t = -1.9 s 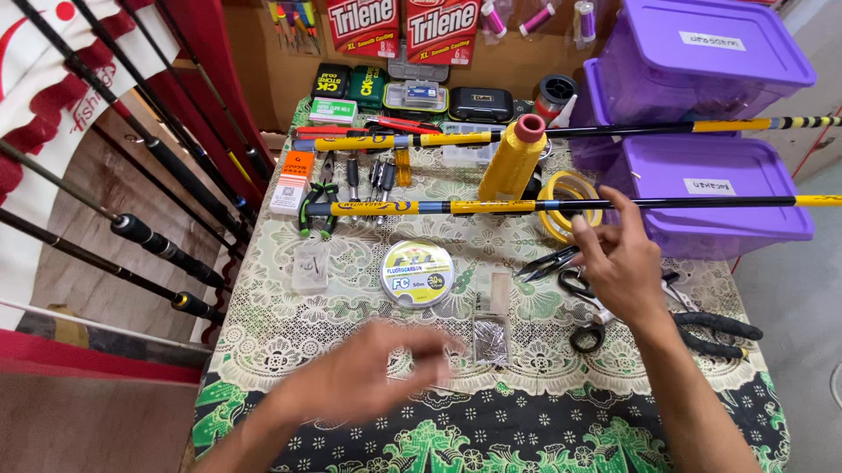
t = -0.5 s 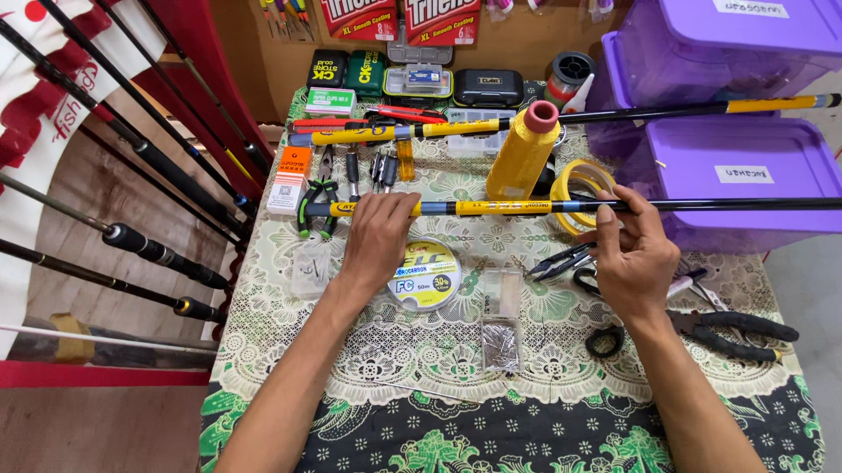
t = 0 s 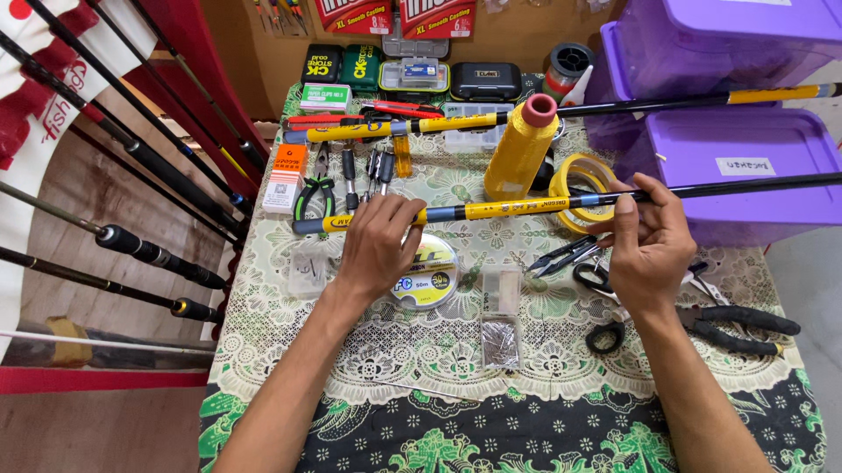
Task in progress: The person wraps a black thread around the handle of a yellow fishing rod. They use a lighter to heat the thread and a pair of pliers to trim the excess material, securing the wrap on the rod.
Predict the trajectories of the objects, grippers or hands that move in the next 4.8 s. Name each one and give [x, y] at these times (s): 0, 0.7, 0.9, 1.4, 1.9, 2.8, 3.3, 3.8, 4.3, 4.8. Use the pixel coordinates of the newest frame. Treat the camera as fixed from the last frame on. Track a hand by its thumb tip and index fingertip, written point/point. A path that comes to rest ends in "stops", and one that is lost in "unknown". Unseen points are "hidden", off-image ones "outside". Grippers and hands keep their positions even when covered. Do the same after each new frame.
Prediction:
yellow and black fishing rod with metal reel seat: [513, 208] [515, 213] [518, 216] [511, 235] [506, 211] [446, 148] [447, 142] [425, 140] stops
large cone of yellow thread: [521, 150] [521, 150] [521, 150] [521, 150] [521, 150] [521, 158] [518, 150] [453, 137] [441, 131] [442, 143]
left hand: [415, 225]/[422, 206] [427, 239]/[427, 215] [435, 248]/[426, 237] [443, 276]/[421, 274] [441, 264]/[416, 274] [414, 224]/[381, 247] [413, 223]/[380, 244] [404, 218]/[376, 240] stops
right hand: [622, 201]/[632, 181] [630, 199]/[642, 178] [635, 199]/[648, 177] [629, 206]/[653, 193] [625, 208]/[610, 223] [510, 179]/[555, 132] [486, 171]/[528, 147] [425, 155]/[459, 128] [419, 155]/[449, 117] [504, 147]/[509, 141]

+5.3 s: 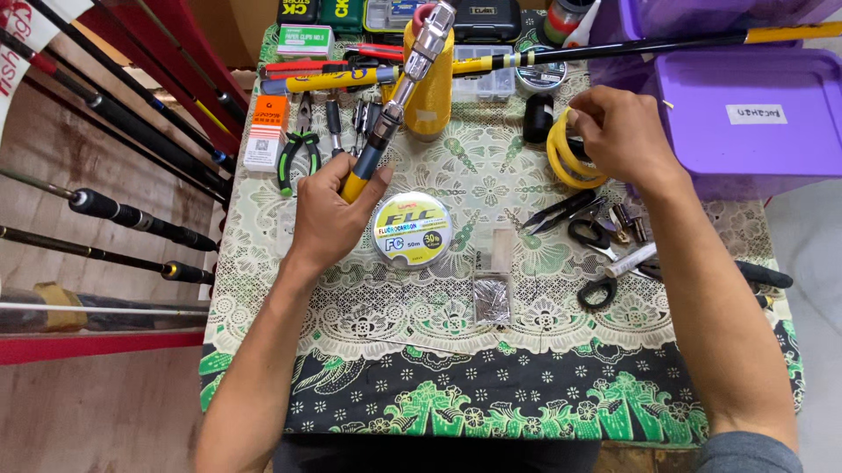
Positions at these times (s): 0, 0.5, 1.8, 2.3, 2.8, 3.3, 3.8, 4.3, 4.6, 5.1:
yellow tape rolls: [575, 150] [575, 154] [568, 152] [585, 134] [587, 126] [552, 110] [514, 125] [507, 132] [531, 130] [529, 130]
right hand: [571, 114]/[569, 111] [534, 116]/[551, 93] [552, 132]/[571, 134] [552, 175]/[566, 162] [551, 144]/[580, 146] [524, 130]/[555, 131] [494, 159]/[505, 153] [488, 166]/[501, 157] [515, 160]/[523, 152] [518, 154]/[515, 145]

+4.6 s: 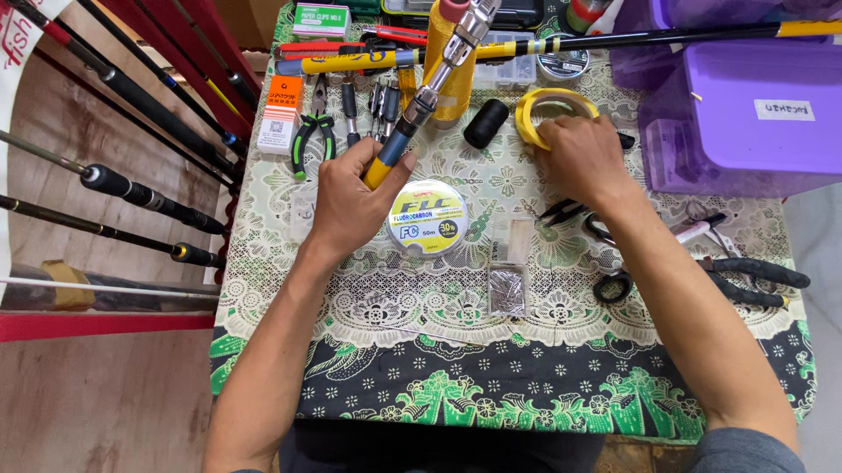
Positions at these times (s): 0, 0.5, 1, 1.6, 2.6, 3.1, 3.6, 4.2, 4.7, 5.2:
yellow and black fishing rod with metal reel seat: [443, 71] [444, 70] [444, 71] [440, 67] [460, 85] [469, 96] [418, 72] [351, 39] [396, 61] [406, 63]
slim black thread spool: [625, 141] [625, 141] [612, 141] [601, 142] [505, 201] [476, 206] [548, 195] [609, 136] [567, 115] [553, 118]
left hand: [409, 159]/[395, 171] [409, 158]/[395, 172] [410, 157]/[396, 172] [413, 158]/[386, 184] [446, 202]/[448, 199] [475, 245]/[474, 185] [453, 215]/[447, 171] [426, 194]/[412, 152] [440, 214]/[432, 170] [437, 202]/[430, 165]
right hand: [535, 149]/[544, 141] [540, 143]/[538, 134] [548, 145]/[541, 131] [620, 155]/[616, 143] [529, 203]/[508, 175] [501, 201]/[483, 171] [564, 205]/[560, 169] [621, 134]/[619, 120] [560, 116]/[559, 102] [544, 110]/[544, 104]

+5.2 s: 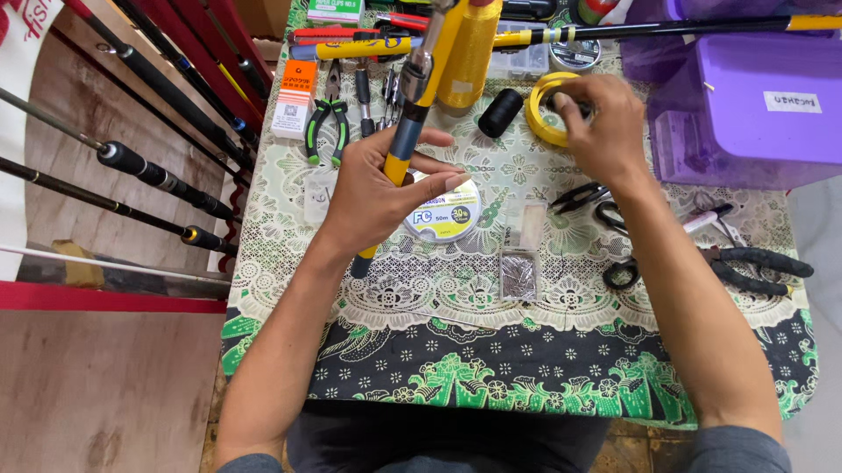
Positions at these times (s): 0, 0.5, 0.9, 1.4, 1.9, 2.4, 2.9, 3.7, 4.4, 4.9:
yellow and black fishing rod with metal reel seat: [435, 39] [465, 53] [464, 57] [462, 58] [461, 60] [429, 86] [426, 94] [381, 78] [367, 78] [447, 93]
small clear hinged box of metal pins: [518, 269] [518, 269] [518, 269] [518, 269] [518, 269] [519, 276] [518, 279] [516, 241] [427, 148] [427, 148]
round fluorocarbon fishing line spool: [443, 209] [443, 209] [443, 209] [443, 209] [443, 209] [443, 209] [443, 209] [443, 209] [420, 214] [354, 207]
left hand: [461, 180]/[455, 144] [465, 185]/[463, 152] [460, 183]/[458, 150] [461, 175]/[453, 149] [453, 158]/[452, 160] [443, 150]/[441, 155] [441, 151]/[438, 156] [408, 133]/[405, 141] [394, 131]/[397, 138] [450, 183]/[451, 186]
right hand: [559, 97]/[559, 92] [484, 184]/[471, 179] [509, 127]/[511, 126] [530, 116]/[535, 124] [569, 179]/[572, 148] [528, 290]/[523, 263] [514, 329]/[510, 288] [508, 273]/[512, 213] [433, 248]/[450, 163] [410, 249]/[422, 200]

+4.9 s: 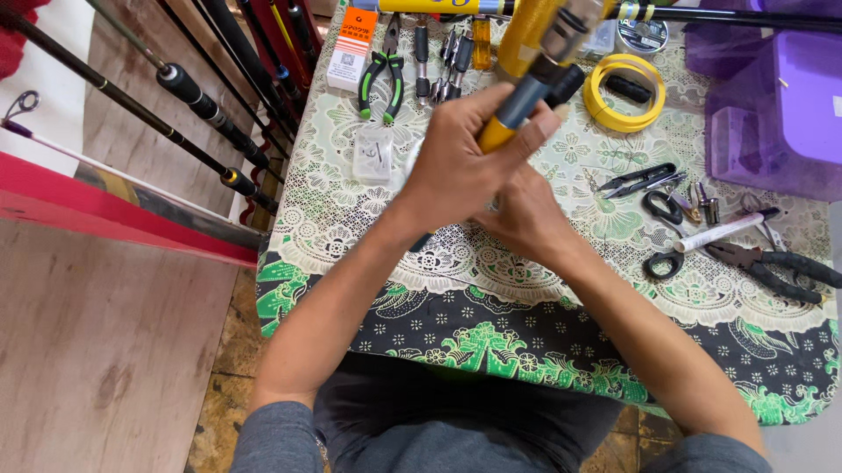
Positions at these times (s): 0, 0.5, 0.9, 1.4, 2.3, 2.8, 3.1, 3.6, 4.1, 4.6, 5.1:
yellow and black fishing rod with metal reel seat: [568, 33] [712, 74] [660, 66] [656, 85] [636, 83] [626, 95] [645, 98] [675, 128] [686, 135] [681, 139] [675, 135]
round fluorocarbon fishing line spool: [418, 158] [429, 154] [436, 155] stops
left hand: [554, 129]/[544, 137] [620, 192]/[605, 196] [606, 171]/[588, 182] [601, 185]/[583, 201] [586, 176]/[572, 175] [579, 180]/[570, 178] [580, 189]/[573, 182] [590, 208]/[583, 191] [586, 212]/[593, 161] [584, 208]/[601, 152] [581, 206]/[602, 164]
right hand: [460, 211]/[478, 164] [565, 197]/[566, 177] [608, 159]/[610, 144] [607, 174]/[610, 168] [768, 167]/[782, 163] [715, 173]/[748, 114] [675, 174]/[686, 167] [693, 174]/[693, 175] [621, 165]/[625, 166] [607, 184]/[607, 185] [604, 183]/[609, 180]

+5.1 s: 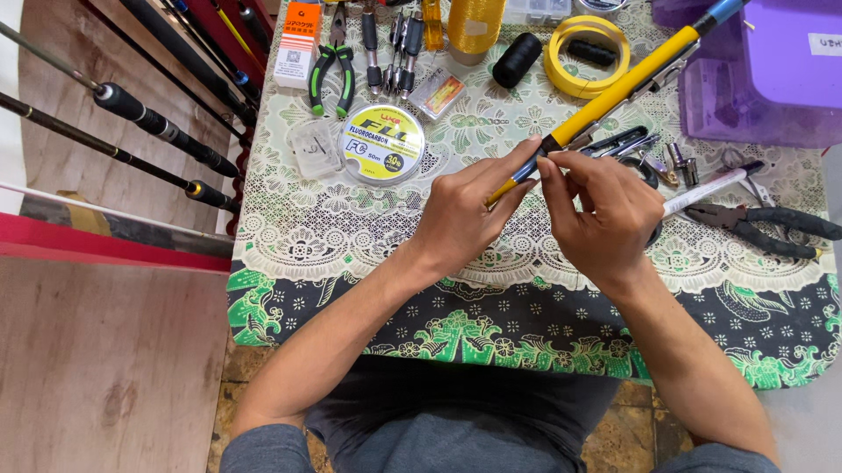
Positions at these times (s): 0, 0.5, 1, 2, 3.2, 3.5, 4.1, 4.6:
yellow and black fishing rod with metal reel seat: [613, 96] [592, 70] [572, 70] [591, 94] [628, 98] [629, 97] [612, 101] [610, 103]
left hand: [530, 183]/[542, 135] [529, 177]/[530, 125] [503, 145]/[528, 147] [514, 155]/[536, 184] [538, 182]/[541, 152] [558, 194]/[547, 149] [533, 179]/[536, 173] [524, 173]/[526, 172]
right hand: [546, 156]/[550, 152] [563, 172]/[594, 141] [535, 201]/[586, 128] [556, 203]/[560, 127] [563, 180]/[570, 162] [557, 179]/[566, 157] [547, 184]/[554, 164] [545, 186]/[554, 165]

